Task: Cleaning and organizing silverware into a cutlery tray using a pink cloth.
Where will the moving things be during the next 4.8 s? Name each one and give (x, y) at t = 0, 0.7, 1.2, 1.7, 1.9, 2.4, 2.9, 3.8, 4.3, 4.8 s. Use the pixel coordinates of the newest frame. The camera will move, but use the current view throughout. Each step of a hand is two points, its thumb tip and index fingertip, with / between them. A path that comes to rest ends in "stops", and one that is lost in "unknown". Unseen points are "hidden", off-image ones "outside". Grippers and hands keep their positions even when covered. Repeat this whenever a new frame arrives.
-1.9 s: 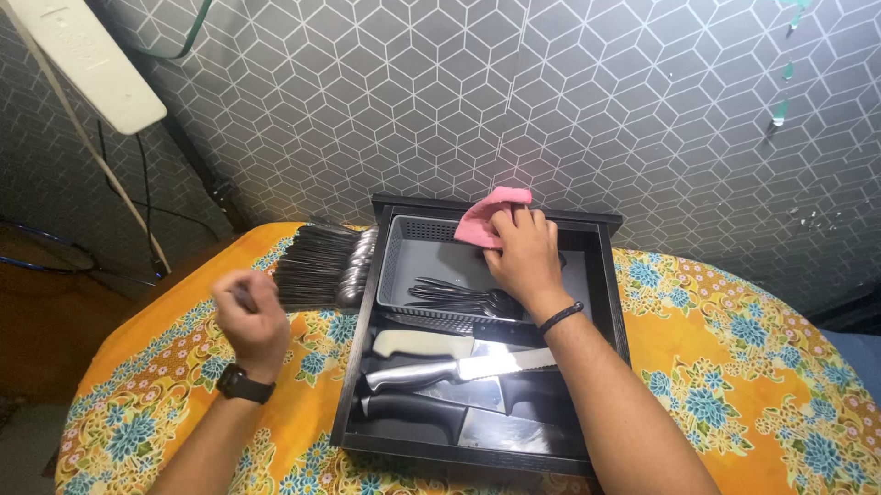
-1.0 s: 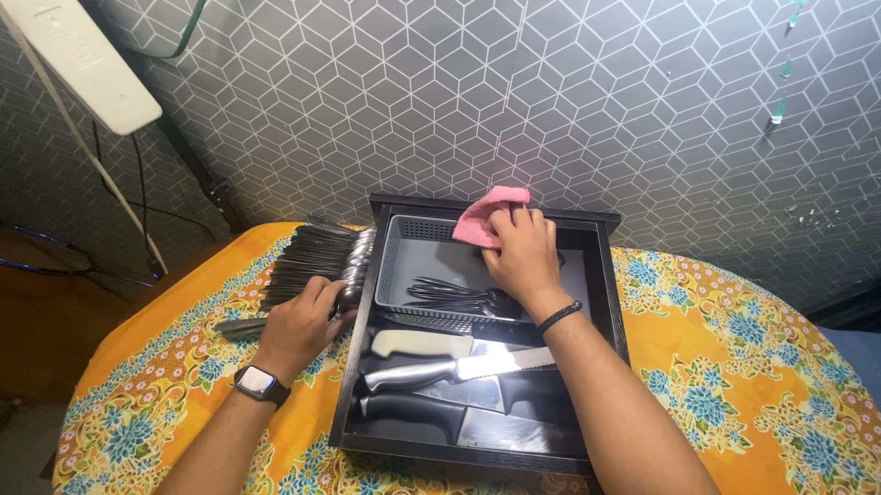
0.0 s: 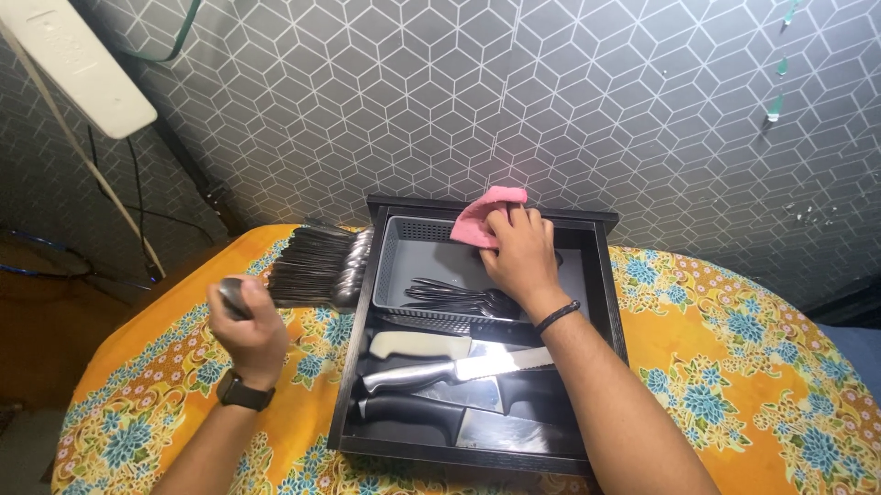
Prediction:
bunch of metal spoons: (237, 301) (245, 311) (238, 302) (259, 322) (261, 327) (267, 322) (246, 293) (239, 287) (261, 337) (261, 326)
left hand: (251, 281)/(254, 286) (269, 283)/(253, 285) (252, 286)/(253, 281) (342, 298)/(323, 302) (352, 318)/(333, 288) (343, 312)/(330, 306) (260, 269)/(247, 264) (254, 248)/(250, 246) (346, 309)/(324, 290) (343, 295)/(330, 290)

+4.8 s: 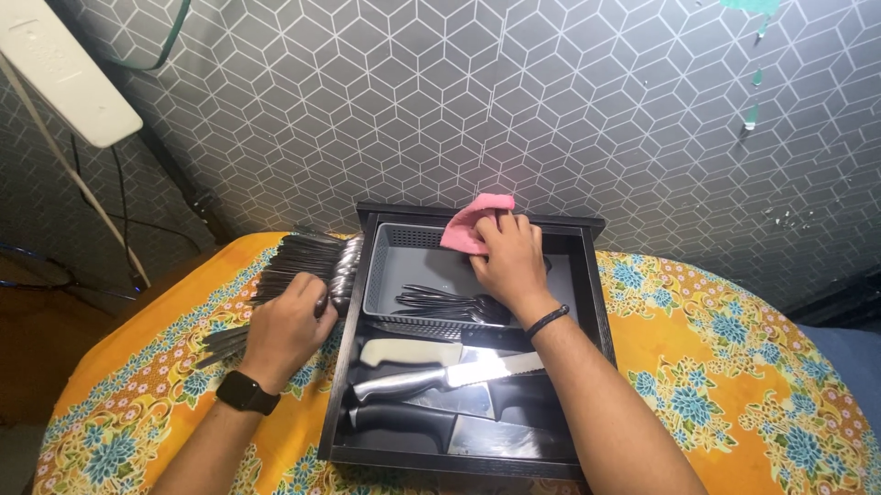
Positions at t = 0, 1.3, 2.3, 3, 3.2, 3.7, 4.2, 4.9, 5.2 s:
pink cloth: (474, 223) (474, 221) (474, 221) (474, 221) (475, 222) (475, 222) (475, 221) (481, 213) (475, 256)
bunch of metal spoons: (251, 336) (237, 286) (248, 342) (252, 331) (264, 283) (254, 278) (247, 281) (284, 314) (391, 316)
left hand: (334, 303)/(320, 298) (261, 253)/(248, 248) (337, 318)/(321, 299) (321, 293)/(314, 298) (281, 271)/(275, 270) (269, 266)/(265, 249) (262, 265)/(254, 248) (375, 299)/(356, 294) (433, 299)/(428, 325)
right hand: (475, 254)/(477, 236) (476, 252)/(478, 236) (476, 253)/(476, 235) (476, 253)/(477, 235) (475, 253)/(478, 235) (476, 252)/(477, 236) (476, 251)/(477, 235) (477, 241)/(479, 236) (490, 298)/(477, 290)

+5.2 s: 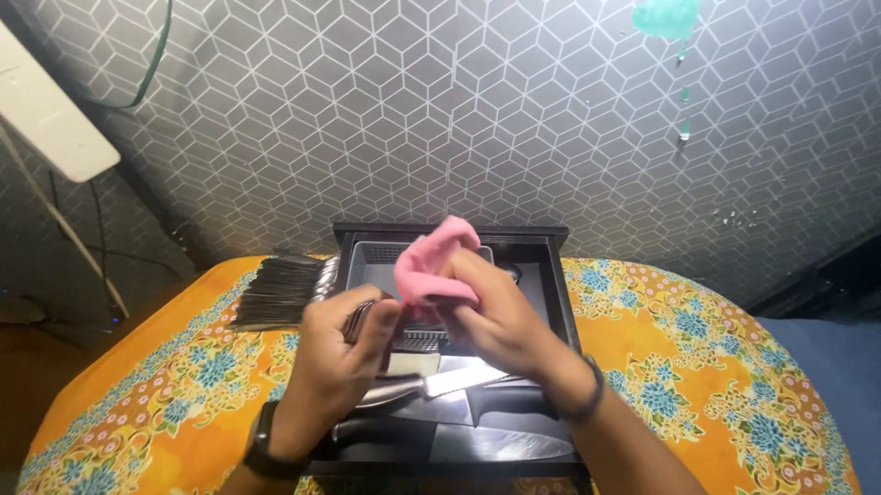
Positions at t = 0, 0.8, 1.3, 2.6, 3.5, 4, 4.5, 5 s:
pink cloth: (434, 264) (430, 339) (430, 350) (476, 289) (479, 285) (480, 293) (490, 281) (479, 292)
bunch of metal spoons: (358, 325) (383, 338) hidden (403, 356) (420, 377) (417, 387) stops
left hand: (395, 306)/(395, 332) (422, 325)/(420, 345) (415, 321)/(446, 326) (443, 347)/(449, 345) (455, 365)/(449, 356) (452, 371)/(452, 355) (456, 375)/(455, 363) (461, 376)/(457, 362)
right hand: (450, 302)/(438, 295) (413, 391)/(398, 350) (425, 375)/(416, 377) (477, 308)/(462, 286) (477, 311)/(471, 300) (462, 326)/(479, 308) (468, 305)/(469, 291) (458, 329)/(476, 311)

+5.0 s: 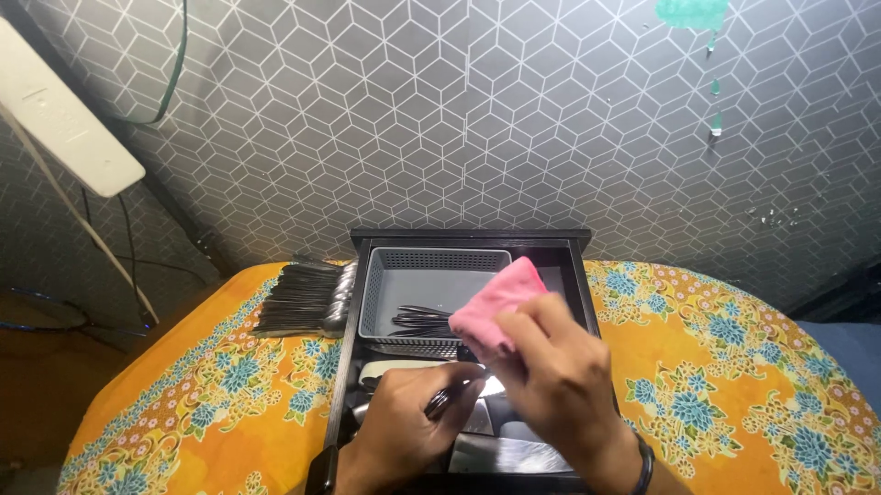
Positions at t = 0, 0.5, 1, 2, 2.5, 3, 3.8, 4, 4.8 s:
pink cloth: (498, 302) (505, 319) (506, 329) (514, 343) (483, 308) (506, 294) (491, 312) (520, 292) (514, 296)
bunch of metal spoons: (436, 403) (431, 400) (411, 387) (441, 403) (400, 379) (404, 384) (398, 382) stops
left hand: (482, 389)/(477, 374) (480, 397)/(483, 373) (485, 395)/(484, 370) (483, 391)/(482, 398) (458, 356)/(446, 357) (469, 369)/(458, 367) (467, 368)/(455, 357) (470, 363)/(446, 368) (473, 370)/(449, 375)
right hand: (477, 341)/(496, 323) (474, 333)/(498, 327) (479, 328)/(506, 338) (487, 355)/(495, 345) (484, 351)/(465, 327) (511, 343)/(490, 311) (496, 358)/(476, 334) (490, 326)/(494, 310) (505, 339)/(495, 315)

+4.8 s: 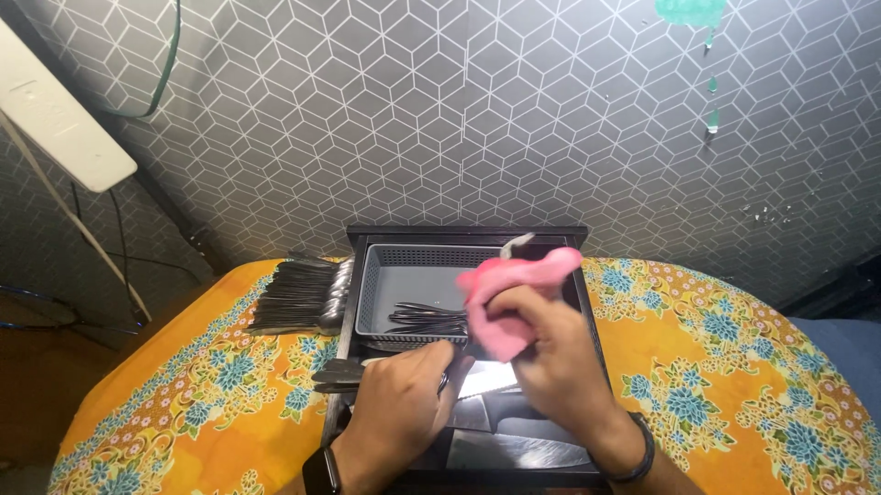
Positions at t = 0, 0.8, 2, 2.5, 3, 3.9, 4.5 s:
pink cloth: (512, 293) (501, 297) (508, 309) (498, 317) (518, 298) (541, 303) (501, 309)
bunch of metal spoons: (395, 374) (389, 373) (424, 383) (426, 388) (417, 381) (425, 382) (422, 387)
left hand: (472, 367)/(447, 371) (466, 362)/(440, 371) (468, 374)/(453, 372) (466, 378)/(468, 356) (465, 371)/(445, 367) (469, 374)/(450, 379) (474, 378)/(464, 362)
right hand: (504, 335)/(494, 311) (491, 334)/(473, 315) (486, 354)/(483, 333) (481, 363)/(470, 333) (509, 337)/(495, 314) (491, 333)/(503, 317) (490, 355)/(482, 331)

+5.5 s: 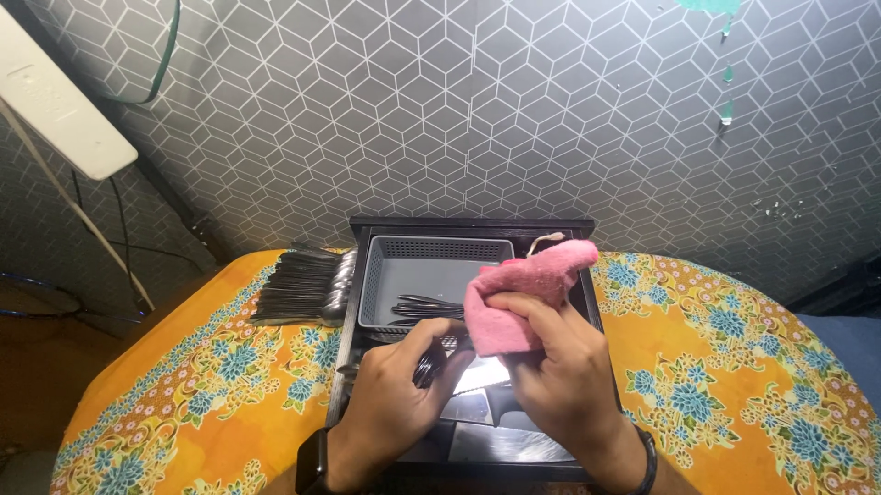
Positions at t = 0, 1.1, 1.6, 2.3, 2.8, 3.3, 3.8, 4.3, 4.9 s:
pink cloth: (520, 293) (529, 288) (529, 288) (535, 291) (560, 287) (580, 281) (589, 277) (545, 293) (592, 276)
bunch of metal spoons: (425, 367) (407, 374) (410, 370) (396, 359) (409, 354) (408, 350) (401, 346) stops
left hand: (472, 357)/(460, 331) (482, 367)/(469, 357) (482, 358)/(475, 346) (485, 367)/(480, 359) (497, 358)/(496, 342) (499, 356)/(498, 339) (486, 359)/(503, 327) (484, 356)/(489, 337) (487, 356)/(504, 325)
right hand: (500, 337)/(495, 297) (510, 326)/(496, 304) (524, 328)/(499, 298) (521, 324)/(513, 302) (540, 313)/(530, 286) (542, 300)/(544, 285) (550, 301)/(555, 285) (519, 321)/(517, 300) (546, 288)/(561, 282)

